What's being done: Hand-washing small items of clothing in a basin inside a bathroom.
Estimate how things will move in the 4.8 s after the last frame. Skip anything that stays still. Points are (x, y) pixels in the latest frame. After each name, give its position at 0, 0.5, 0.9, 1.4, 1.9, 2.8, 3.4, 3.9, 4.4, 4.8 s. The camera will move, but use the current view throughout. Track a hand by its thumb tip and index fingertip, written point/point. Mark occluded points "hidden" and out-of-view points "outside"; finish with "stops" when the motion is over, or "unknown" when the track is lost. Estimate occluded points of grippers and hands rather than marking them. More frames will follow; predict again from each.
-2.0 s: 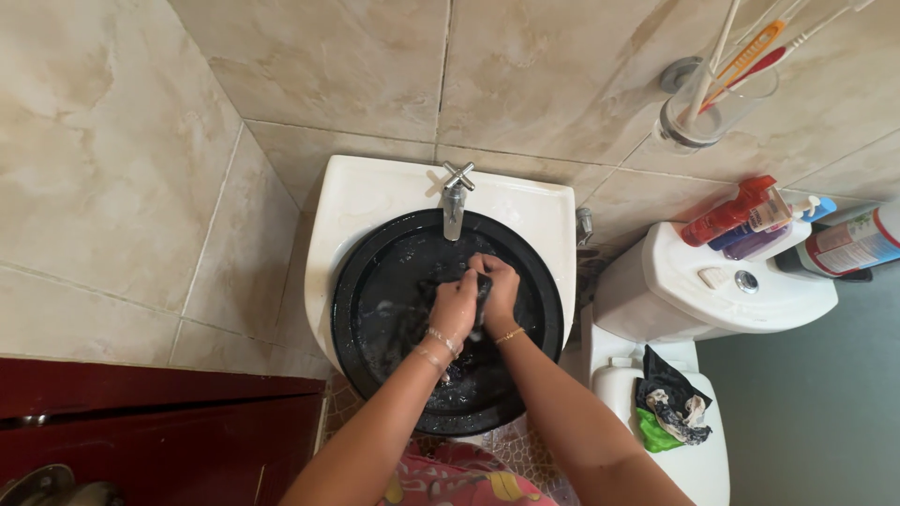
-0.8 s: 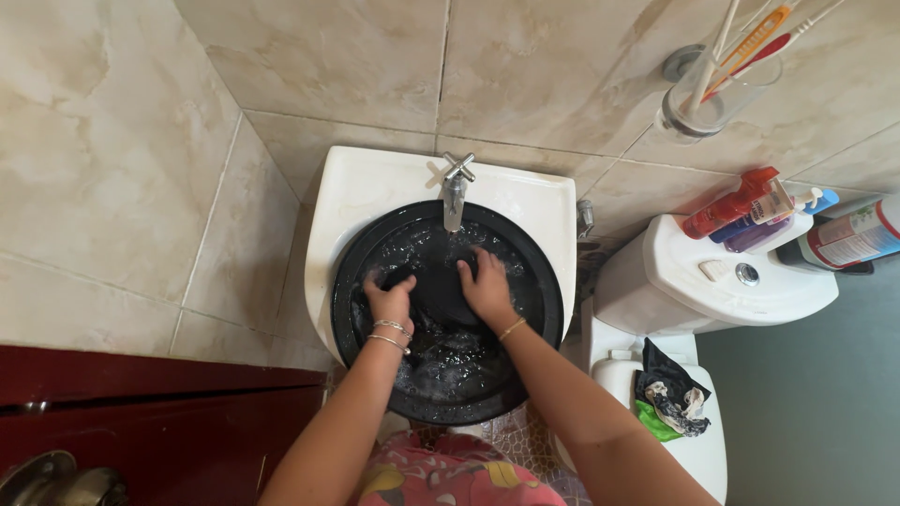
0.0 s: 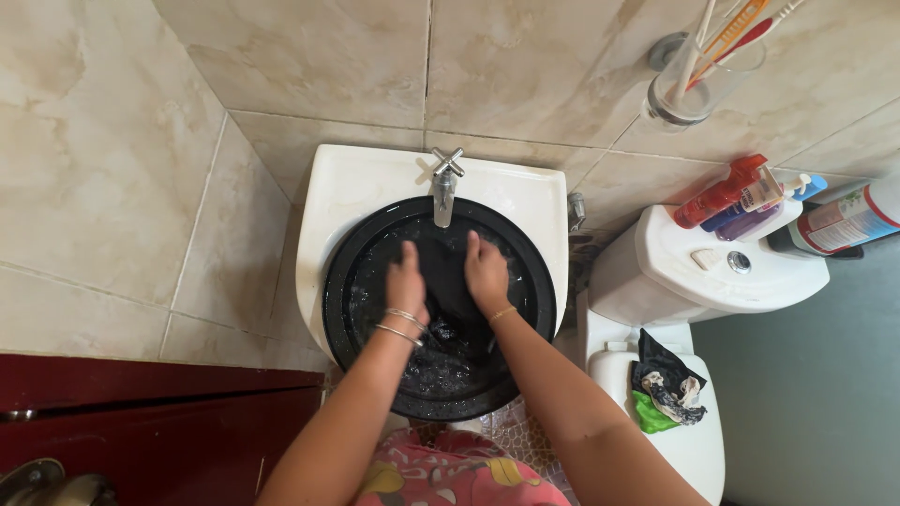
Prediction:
black bra: (446, 281) (453, 296) (453, 290) (437, 297) (433, 292) (439, 282) (441, 285) (460, 303) (443, 290) (451, 300)
left hand: (410, 243)/(420, 259) (421, 268)/(422, 261) (431, 262)/(448, 271) (388, 262)/(377, 254) (440, 355)/(419, 330) (431, 257)/(454, 267) (400, 267)/(402, 271) (453, 276)/(468, 288) (405, 260)/(426, 268) (442, 278)/(456, 293)
right hand: (470, 233)/(469, 249) (447, 263)/(451, 264) (454, 230)/(459, 241) (461, 330)/(483, 250) (476, 304)/(471, 294) (437, 252)/(437, 267) (466, 257)/(464, 260) (474, 241)/(471, 261) (453, 265)/(451, 264) (461, 236)/(458, 252)

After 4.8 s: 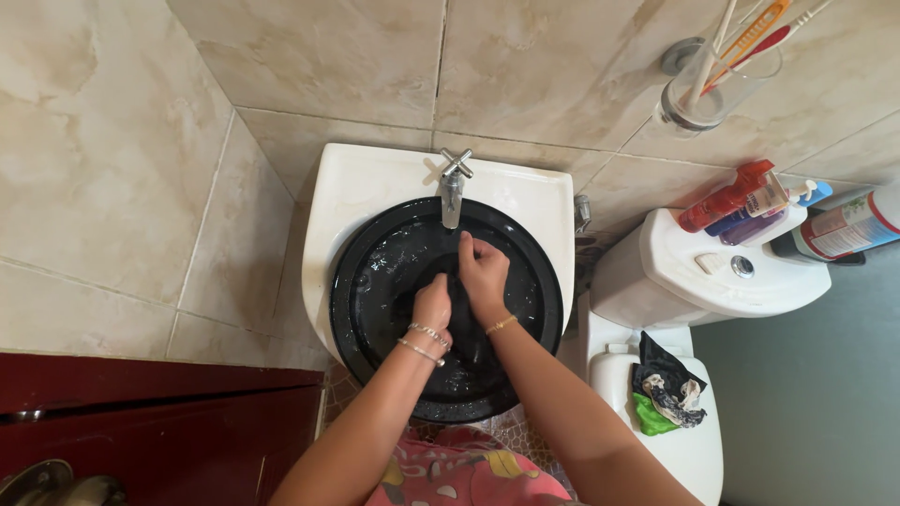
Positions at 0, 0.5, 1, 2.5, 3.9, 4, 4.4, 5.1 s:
black bra: (453, 298) (446, 292) (454, 296) (442, 289) (489, 295) (492, 278) (465, 277) (436, 271)
left hand: (444, 276)/(457, 291) (417, 259)/(426, 266) (439, 259)/(442, 281) (428, 252)/(419, 244) (492, 293)/(489, 282) (487, 286)/(484, 277) (449, 237)/(464, 241) (464, 253)/(467, 266)
right hand: (464, 234)/(461, 250) (447, 272)/(459, 280) (464, 241)/(465, 254) (461, 314)/(478, 258) (518, 254)/(462, 265) (513, 251)/(485, 247) (473, 261)/(478, 265) (448, 325)/(441, 312)

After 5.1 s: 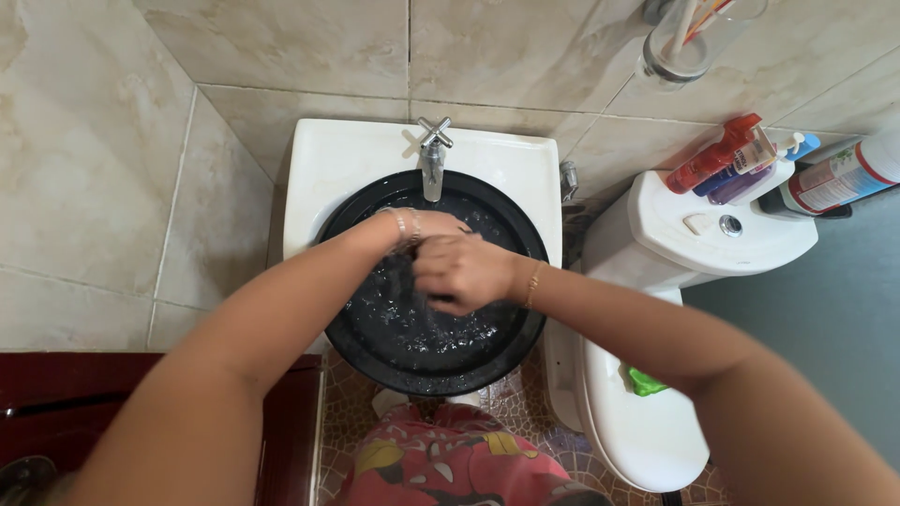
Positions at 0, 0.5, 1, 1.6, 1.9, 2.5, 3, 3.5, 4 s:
black bra: (426, 253) (441, 259) (446, 248) (442, 259) (448, 274) (433, 282) (358, 104) (358, 144) (368, 149)
left hand: (455, 232)/(458, 246) (422, 314)/(448, 289) (420, 281)/(427, 260) (403, 234)/(413, 226) (447, 220)/(461, 237) (458, 265)/(463, 253) (319, 47)/(337, 78) (342, 160)/(297, 136) (319, 119)/(317, 118)
right hand: (440, 307)/(432, 294) (470, 269)/(488, 230) (470, 257)/(465, 260) (486, 228)/(464, 235) (417, 278)/(425, 287) (422, 318)/(426, 315) (447, 180)/(454, 158) (502, 208)/(494, 203) (563, 241)/(553, 239)

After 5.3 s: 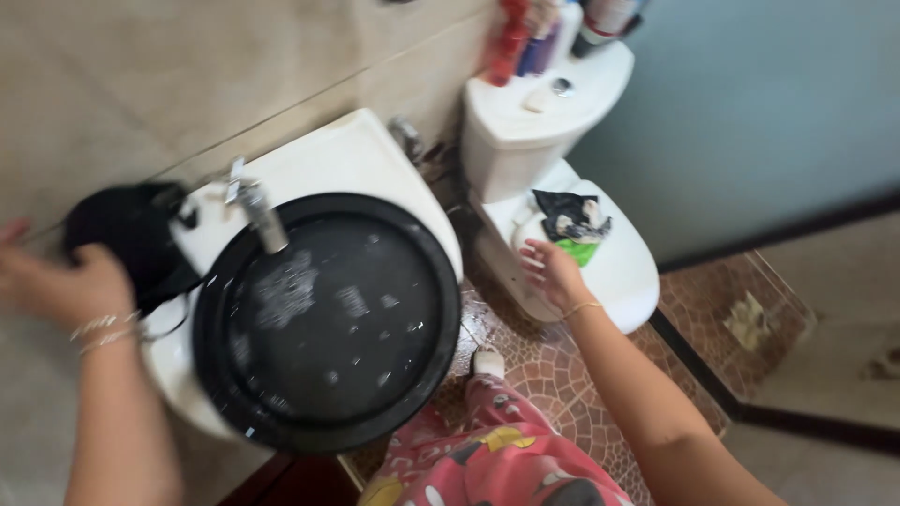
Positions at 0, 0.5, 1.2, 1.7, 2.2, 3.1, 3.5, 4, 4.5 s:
white bra with black pattern: (581, 222) (581, 222) (578, 215) (611, 182) (336, 251) (312, 286) (319, 298) (332, 294) (322, 289)
left hand: (80, 262)/(25, 231) (404, 150)/(405, 150) (528, 184)/(533, 176) (583, 181)/(574, 130) (276, 305)/(271, 264) (267, 288)/(276, 281) (293, 283)/(300, 291) (298, 280)/(321, 271) (312, 285)/(277, 296)
right hand: (537, 244)/(526, 241) (579, 271)/(580, 262) (586, 232)/(585, 230) (624, 177)/(601, 153) (384, 203)/(386, 188) (347, 254)/(347, 261) (358, 298)/(342, 279) (353, 283)/(342, 268) (328, 254)/(343, 253)

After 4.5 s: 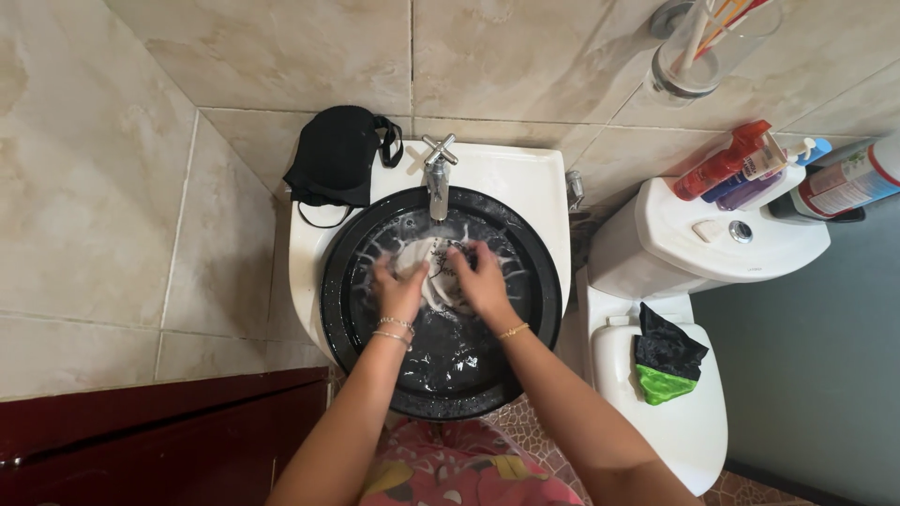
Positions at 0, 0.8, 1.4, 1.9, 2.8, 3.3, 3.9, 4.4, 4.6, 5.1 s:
white bra with black pattern: (433, 273) (429, 284) (420, 267) (407, 274) (421, 279) (420, 274) (414, 272) (416, 274) (429, 279) (419, 274)
left hand: (424, 264)/(392, 255) (403, 271)/(437, 277) (392, 258)/(423, 253) (366, 265)/(394, 268) (398, 266)/(425, 268) (390, 263)/(418, 262) (375, 266)/(373, 271) (382, 257)/(418, 248) (406, 264)/(431, 265) (404, 267)/(401, 261)
right hand: (457, 249)/(465, 256) (439, 240)/(441, 266) (431, 257)/(410, 275) (422, 246)/(428, 264) (419, 254)/(431, 275) (437, 253)/(414, 259) (443, 239)/(454, 250) (442, 237)/(419, 257) (445, 241)/(432, 268) (427, 269)/(443, 247)

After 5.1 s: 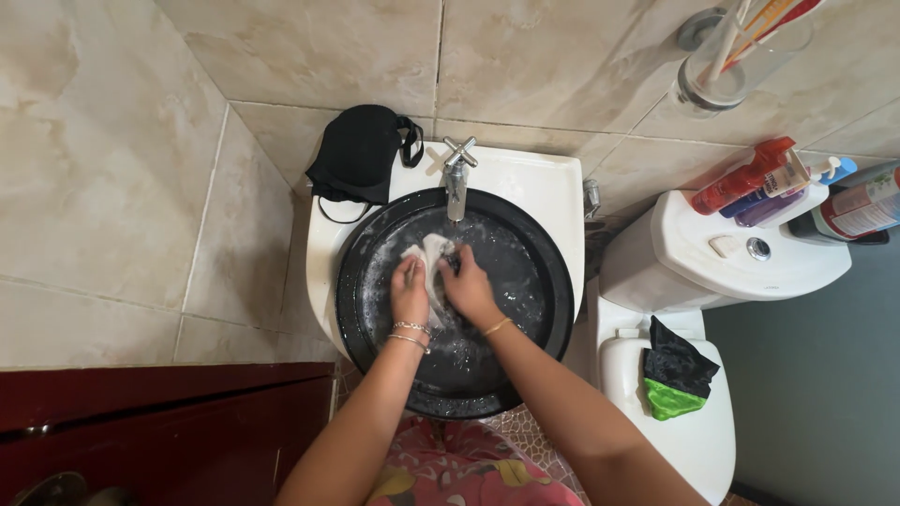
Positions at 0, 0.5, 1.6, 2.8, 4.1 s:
white bra with black pattern: (433, 270) (439, 279) (450, 271) (462, 265) (347, 147)
left hand: (419, 262)/(416, 257) (418, 257)/(440, 263) (479, 273)/(465, 252) (419, 217)/(434, 240) (336, 160)/(282, 148)
right hand: (442, 265)/(458, 244) (449, 240)/(445, 261) (522, 261)/(473, 290) (533, 219)/(511, 252) (550, 260)/(572, 241)

